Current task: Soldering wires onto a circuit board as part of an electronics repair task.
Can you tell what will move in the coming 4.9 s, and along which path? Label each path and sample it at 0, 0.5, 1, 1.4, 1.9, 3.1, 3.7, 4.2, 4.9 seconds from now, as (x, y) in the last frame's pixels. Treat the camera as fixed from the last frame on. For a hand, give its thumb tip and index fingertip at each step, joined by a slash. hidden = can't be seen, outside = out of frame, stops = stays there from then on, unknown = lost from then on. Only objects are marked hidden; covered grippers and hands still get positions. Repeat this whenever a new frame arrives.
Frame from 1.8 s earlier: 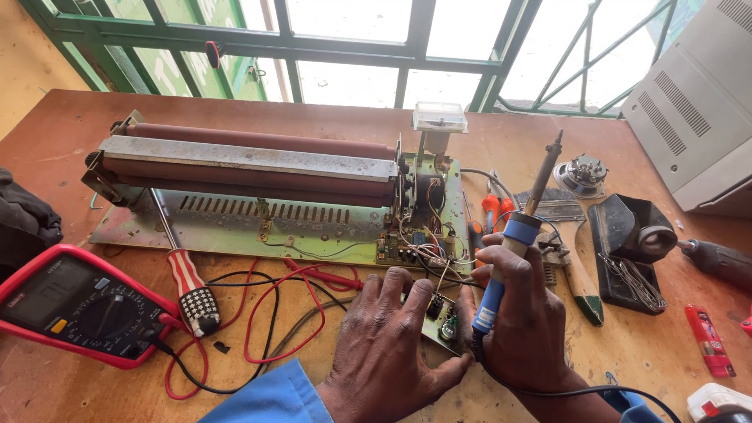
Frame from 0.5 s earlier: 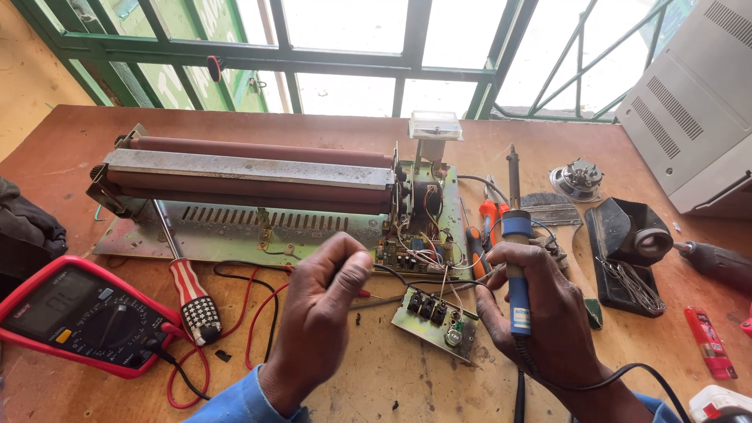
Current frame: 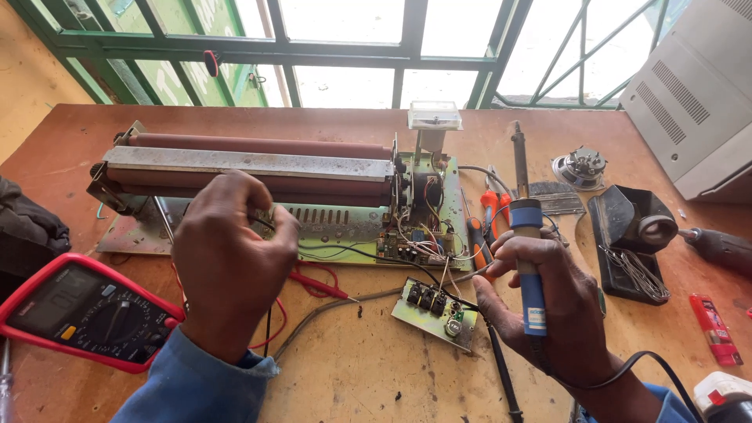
blue soldering iron: (525, 226) (557, 225) (571, 223) (564, 220) (568, 219) (603, 195) (545, 235) (539, 242) (514, 249)
small switch circuit board on metal plate: (436, 313) (436, 313) (436, 313) (436, 313) (436, 313) (441, 320) (459, 322) stops
black multimeter probe with lead: (503, 374) (504, 375) (476, 310) (344, 262) (331, 269) stops
grey cable with blue and brown wire ends: (484, 269) (500, 265) (517, 264) (510, 266) (509, 262) (517, 238) (495, 268) (484, 279) (477, 283)
left hand: (274, 211)/(262, 213) (424, 282)/(436, 267) (380, 269)/(365, 278) (274, 252)/(260, 272) (281, 232)/(266, 215) (415, 321)/(405, 332) (447, 309)/(454, 281) (477, 295)/(470, 282) (457, 296)/(458, 300)
right hand: (475, 282)/(505, 257) (502, 267)/(531, 262) (512, 262)/(543, 254) (510, 263)/(537, 255) (512, 258)/(541, 254) (545, 228)/(578, 212) (509, 280)/(545, 275) (488, 290)/(527, 281) (480, 300)/(506, 290)

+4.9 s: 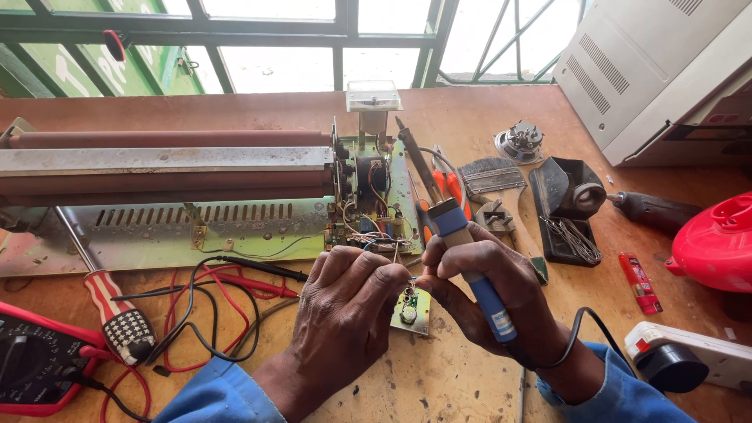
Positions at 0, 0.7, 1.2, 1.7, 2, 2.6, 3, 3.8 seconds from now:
blue soldering iron: (452, 229) (463, 218) (457, 225) (450, 230) (506, 195) (516, 179) stops
grey cable with blue and brown wire ends: (417, 268) (413, 263) (411, 266) (410, 268) (452, 225) (462, 219) stops
left hand: (399, 282)/(402, 286) (391, 279)/(394, 277) (398, 280)/(398, 281) (397, 283)/(400, 283) (368, 279)/(373, 272) (405, 289)/(389, 277) (393, 289)/(390, 275) (392, 287)/(392, 280)
right hand: (423, 284)/(446, 271) (426, 279)/(454, 261) (422, 282)/(448, 271) (415, 287)/(441, 275) (455, 234)/(485, 233) (468, 220)/(491, 214) (466, 222)/(487, 215) (465, 223)/(485, 217)

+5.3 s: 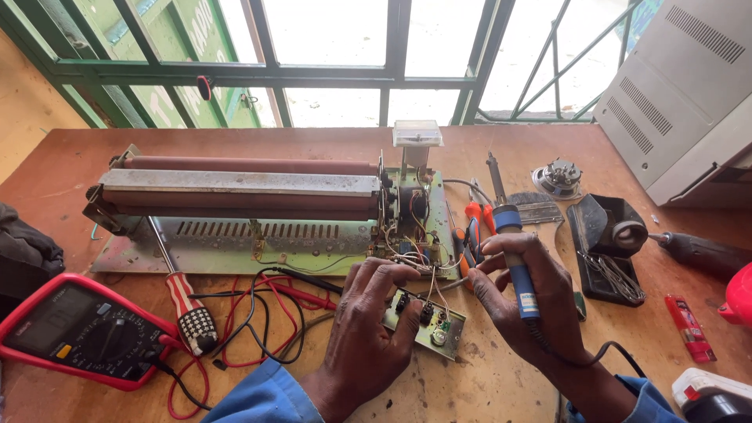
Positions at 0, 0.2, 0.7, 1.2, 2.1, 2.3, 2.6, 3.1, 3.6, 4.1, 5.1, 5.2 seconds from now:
blue soldering iron: (509, 229) (510, 229) (515, 228) (519, 228) (523, 229) (522, 230) (519, 232) (515, 234) (514, 234) (504, 241) (473, 259) (476, 255)
grey cable with blue and brown wire ends: (472, 271) (473, 266) (474, 264) (477, 260) (481, 257) (480, 258) (479, 260) (477, 261) (476, 263) (468, 272) (453, 282) (454, 280)
left hand: (415, 302)/(418, 282) (418, 331)/(420, 318) (404, 337)/(417, 332) (404, 337)/(417, 333) (387, 348)/(400, 354) (387, 347)/(398, 355) (389, 346)/(400, 353) (390, 348)/(406, 350) (391, 349)/(404, 353) (402, 347)/(424, 335) (397, 329)/(413, 331) (412, 335)/(419, 337)
right hand: (471, 273)/(487, 255) (471, 273)/(488, 253) (475, 271)/(493, 252) (476, 269)/(497, 252) (480, 265)/(506, 253) (479, 268)/(505, 259) (478, 270)/(501, 259) (475, 274)/(498, 262) (476, 275)/(497, 262) (466, 279)/(486, 269) (448, 298)/(460, 286) (452, 293)/(461, 285)

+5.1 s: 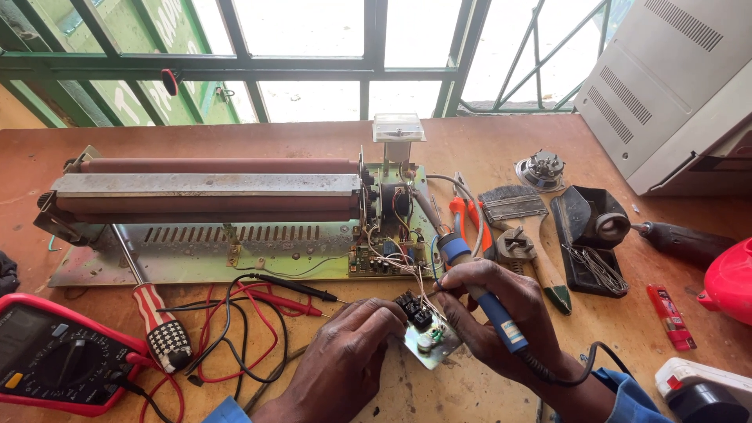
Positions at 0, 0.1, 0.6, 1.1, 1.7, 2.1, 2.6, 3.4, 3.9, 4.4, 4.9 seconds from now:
blue soldering iron: (459, 257) (463, 253) (468, 253) (468, 267) (480, 256) (471, 265) (476, 251) (500, 233) (496, 235) (499, 233) (494, 241)
grey cable with blue and brown wire ends: (439, 282) (440, 280) (442, 276) (442, 280) (437, 282) (430, 283) (435, 283) (454, 271) (452, 272) (451, 273) (439, 282)
left hand: (384, 333)/(400, 334) (399, 338)/(407, 340) (408, 349)/(420, 346) (444, 288)/(436, 278) (423, 277)/(398, 251) (432, 291)/(432, 282) (407, 284)/(410, 286) (406, 299)/(427, 293) (412, 289)/(430, 281) (420, 288)/(428, 279) (427, 287)/(431, 273)
right hand: (435, 299)/(447, 286) (439, 293)/(448, 285) (440, 287)/(453, 277) (439, 300)/(454, 295) (434, 300)/(463, 284) (432, 302)/(458, 296) (444, 282)/(464, 279) (473, 260)/(486, 254) (466, 263)/(480, 254) (461, 266)/(482, 251) (445, 288)/(481, 266)

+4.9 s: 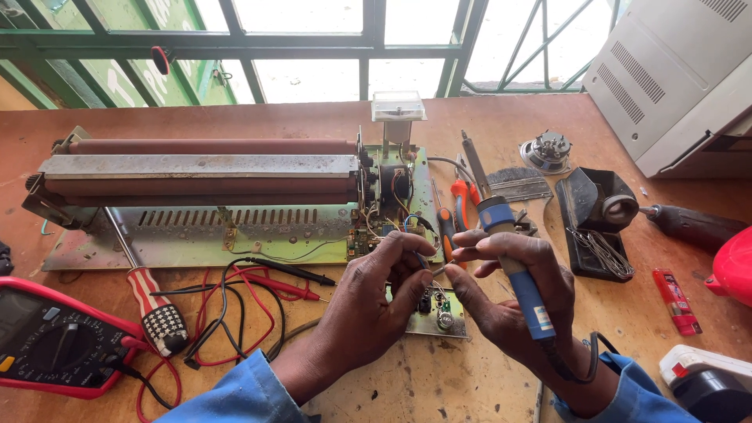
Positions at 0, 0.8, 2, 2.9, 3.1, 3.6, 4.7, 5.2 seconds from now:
blue soldering iron: (499, 226) (475, 243) (471, 247) (475, 243) stops
left hand: (429, 273)/(433, 259) (434, 261)/(429, 249) (444, 263)/(430, 254) (436, 263)/(428, 254) stops
right hand: (447, 274)/(485, 252) (429, 286)/(456, 272) stops

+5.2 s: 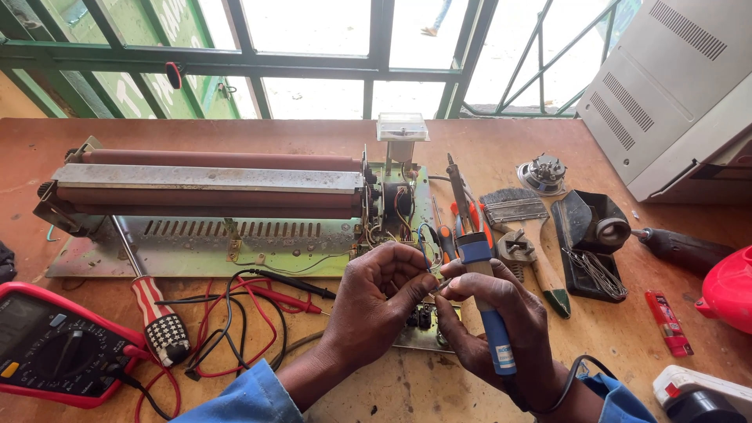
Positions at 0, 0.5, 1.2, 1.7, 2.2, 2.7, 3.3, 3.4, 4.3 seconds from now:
blue soldering iron: (477, 260) (475, 259) (479, 258) (492, 251) (510, 240) (513, 234) stops
grey cable with blue and brown wire ends: (439, 283) (439, 282) (439, 287) (446, 286) (451, 284) (458, 278) stops
left hand: (438, 279)/(429, 275) (440, 283)/(428, 275) (439, 283)/(429, 279) (434, 283)/(424, 281) (433, 300)/(429, 301) (434, 295)/(434, 295) (429, 295)/(440, 291) stops
right hand: (435, 300)/(457, 289) (430, 298)/(449, 289) (435, 300)/(457, 286) (450, 295)/(471, 281) (464, 280)/(487, 267) (468, 275)/(491, 261) stops

